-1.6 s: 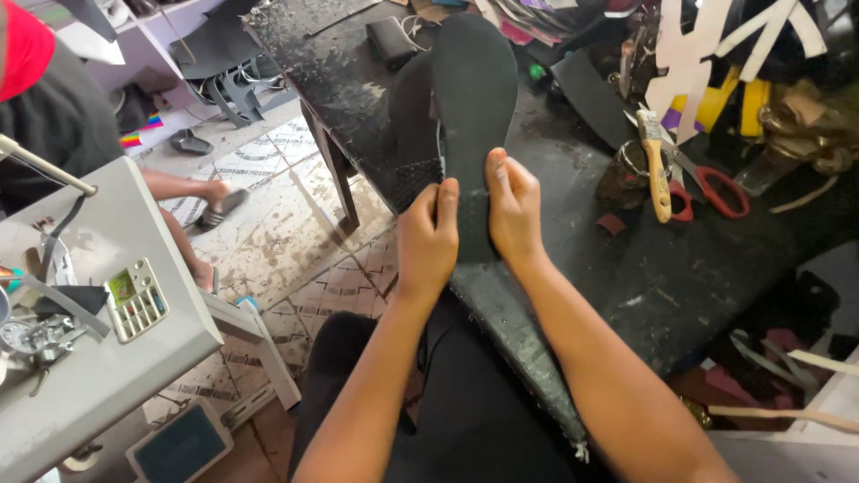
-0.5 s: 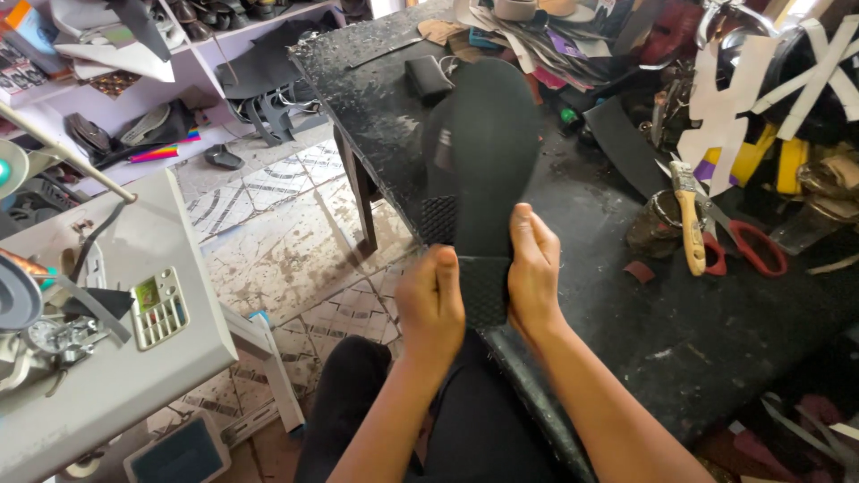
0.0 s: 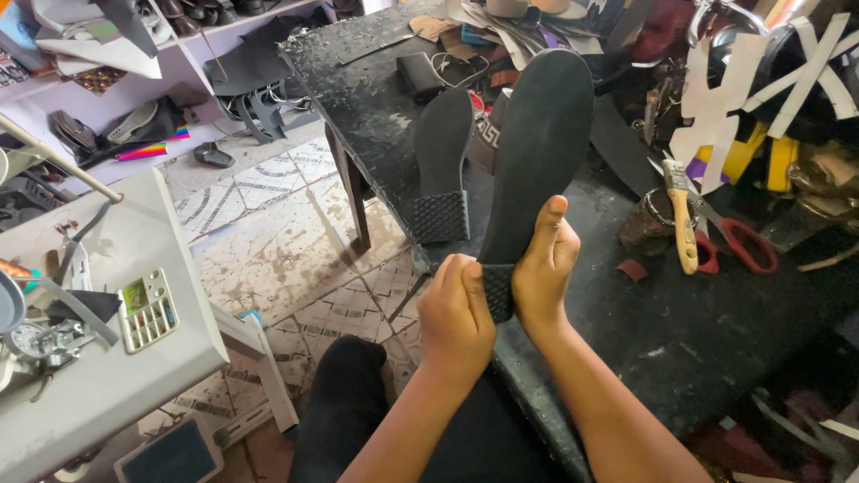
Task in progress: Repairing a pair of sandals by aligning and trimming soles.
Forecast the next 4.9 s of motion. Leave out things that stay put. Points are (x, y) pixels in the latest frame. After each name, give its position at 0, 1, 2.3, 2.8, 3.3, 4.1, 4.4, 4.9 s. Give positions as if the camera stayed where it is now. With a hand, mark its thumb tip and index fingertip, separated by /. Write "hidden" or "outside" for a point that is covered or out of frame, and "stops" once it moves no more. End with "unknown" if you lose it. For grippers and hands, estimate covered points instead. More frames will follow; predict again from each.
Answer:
brown slide sandal with patterned strap and black sole: (528, 181) (411, 176) (329, 238) (310, 268) (324, 231) (375, 185) (402, 181) (507, 164)
left hand: (472, 264)/(477, 273) (449, 261)/(427, 241) (350, 262)/(357, 233) (311, 271)/(355, 276) (331, 235)/(360, 224) (384, 239)/(386, 228) (404, 247)/(407, 218) (463, 263)/(468, 242)
right hand: (560, 206)/(539, 248) (474, 241)/(453, 221) (427, 276)/(425, 251) (445, 252)/(423, 283) (422, 283)/(419, 268) (454, 232)/(431, 251) (435, 248)/(428, 250) (519, 197)/(510, 205)

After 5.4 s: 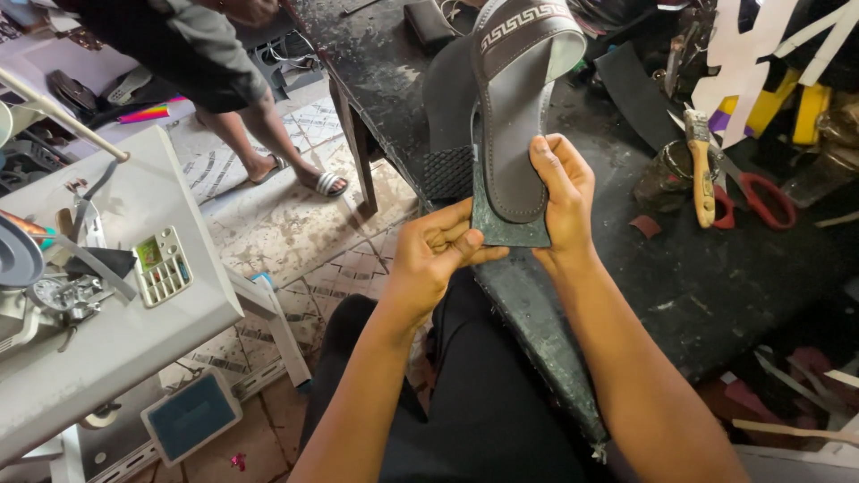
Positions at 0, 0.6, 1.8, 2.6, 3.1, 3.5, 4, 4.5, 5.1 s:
brown slide sandal with patterned strap and black sole: (517, 118) (527, 122) (536, 123) (518, 136) (508, 128) (437, 151) (387, 118) (492, 145) (497, 142)
left hand: (481, 227)/(491, 192) (456, 211)/(494, 196) (522, 244)/(491, 183) (481, 216)/(458, 214) (471, 215)/(445, 217) (431, 200)/(430, 206) (401, 198)/(408, 199) (461, 212)/(451, 203) (467, 231)/(452, 215)
right hand: (540, 140)/(530, 157) (545, 141)/(532, 156) (520, 195)/(504, 170) (486, 202)/(480, 176) (480, 215)/(474, 180) (466, 211)/(447, 195) (512, 160)/(482, 181) (484, 183)/(474, 171) (470, 201)/(462, 190)

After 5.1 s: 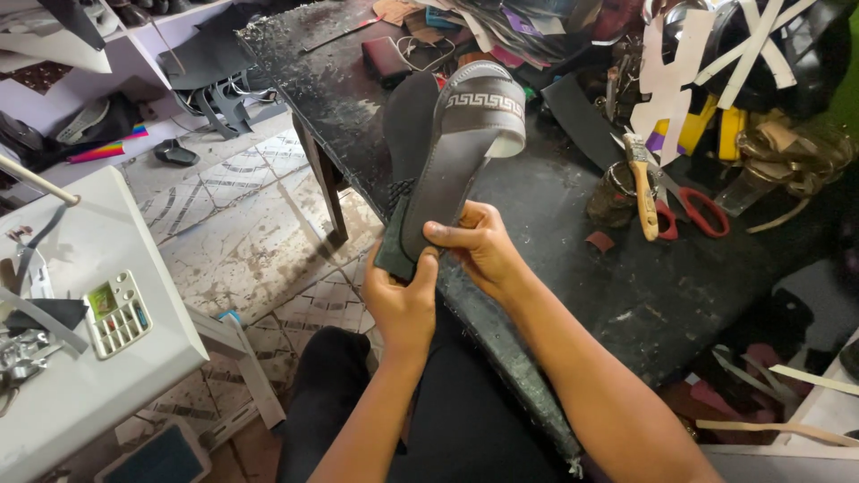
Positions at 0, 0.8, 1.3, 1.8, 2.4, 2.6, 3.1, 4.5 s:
brown slide sandal with patterned strap and black sole: (452, 168) (309, 233) (373, 243) (432, 319) (429, 350) (427, 358) (387, 335) (297, 327)
red-handled scissors: (675, 196) (675, 196) (675, 196) (677, 192) (694, 293) (688, 315) (545, 367) (465, 402)
left hand: (429, 253)/(414, 238) (225, 278)/(227, 269) (281, 245)/(308, 241) (397, 240)/(407, 238) (401, 259)/(413, 263) (402, 266)/(414, 270) (358, 267)/(360, 242) (430, 256)/(401, 288)
right hand: (430, 224)/(422, 213) (420, 282)/(409, 252) (819, 170)/(801, 192) (658, 210)/(701, 204) (690, 325)/(696, 341) (671, 364)/(663, 352) (525, 420)/(518, 399) (461, 466)/(452, 479)

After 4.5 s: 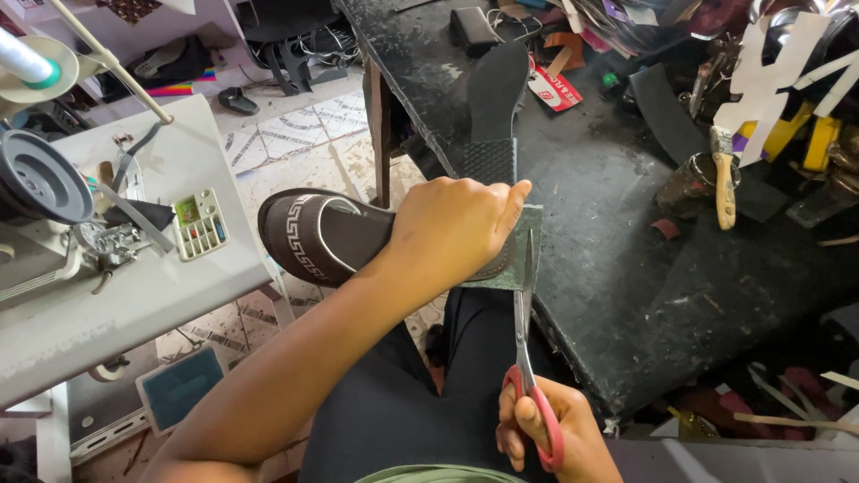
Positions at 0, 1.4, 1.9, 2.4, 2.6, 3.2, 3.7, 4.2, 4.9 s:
brown slide sandal with patterned strap and black sole: (389, 244) (396, 255) (390, 258) (390, 259) (390, 260) (390, 264) (392, 276) (391, 274) (392, 281)
left hand: (530, 191)/(489, 224) (526, 207)/(492, 231) (512, 206)/(484, 234) (512, 206)/(483, 235) (508, 202)/(479, 234) (510, 213)/(481, 240) (519, 228)/(488, 253) (509, 225)/(483, 252) (511, 237)/(488, 256)
right hand: (523, 400)/(504, 417) (515, 379)/(504, 407) (513, 375)/(501, 390) (509, 374)/(504, 394) (504, 374)/(511, 400) (506, 374)/(509, 402) (522, 363)/(492, 391) (511, 370)/(508, 399) (510, 366)/(515, 403)

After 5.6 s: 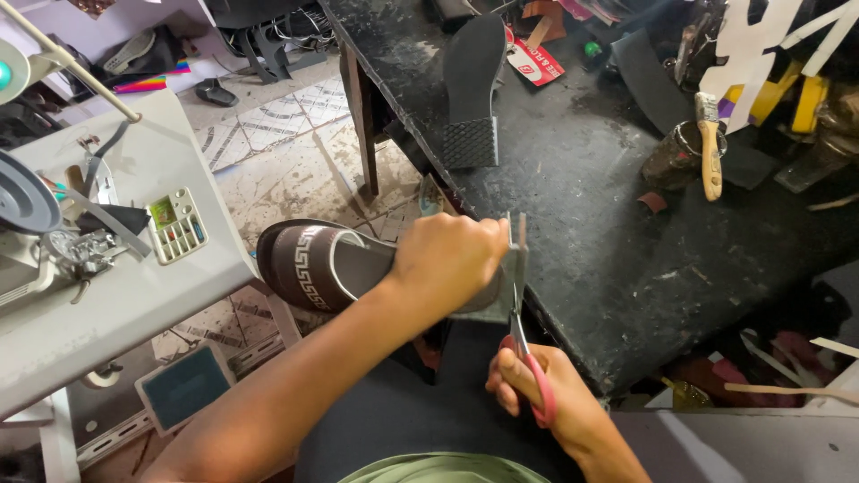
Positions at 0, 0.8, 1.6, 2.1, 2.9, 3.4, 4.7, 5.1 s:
brown slide sandal with patterned strap and black sole: (383, 271) (397, 285) (416, 265) (462, 232) (482, 231) (473, 240) (511, 186) (485, 180)
red-handled scissors: (518, 322) (537, 323) (561, 307) (596, 289) (662, 237) (679, 231) (694, 244) (694, 244)
left hand: (504, 235)/(484, 246) (528, 254)/(500, 269) (557, 243)/(525, 257) (593, 215)/(561, 229) (590, 184)/(559, 211) (585, 191)/(557, 212) (456, 214)/(431, 190) (483, 229)/(486, 204)
right hand: (502, 346)/(506, 382) (513, 357)/(502, 377) (541, 345)/(535, 372) (571, 312)/(572, 350) (619, 266)/(611, 291) (668, 276)/(688, 258) (521, 283)/(522, 254) (530, 293)/(504, 274)

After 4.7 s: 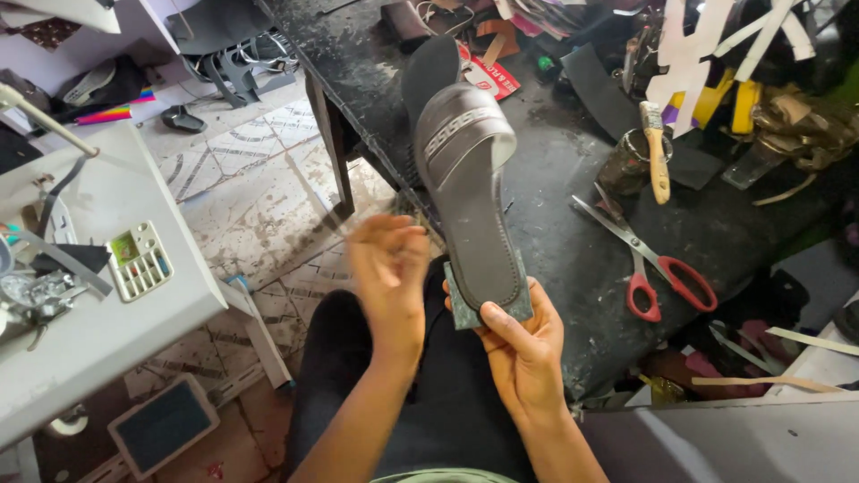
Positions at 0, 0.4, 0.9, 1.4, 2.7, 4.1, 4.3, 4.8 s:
brown slide sandal with patterned strap and black sole: (472, 208) (447, 204) (442, 203) (428, 201) (544, 83) (511, 141) stops
brown slide sandal with patterned strap and black sole: (428, 81) (428, 81) (428, 81) (428, 81) (428, 81) (445, 78) (430, 77) (415, 105)
left hand: (418, 240)/(394, 218) (448, 253)/(450, 227) (440, 245)/(444, 227) (428, 242)/(430, 223) (447, 266)/(453, 250) (438, 150)/(414, 122) (418, 146)/(403, 130) (408, 155)/(387, 139)
right hand: (488, 303)/(488, 274) (498, 313)/(474, 293) (510, 305)/(477, 287) (496, 313)/(475, 281) (561, 112)/(552, 120) (521, 162)/(523, 157) stops

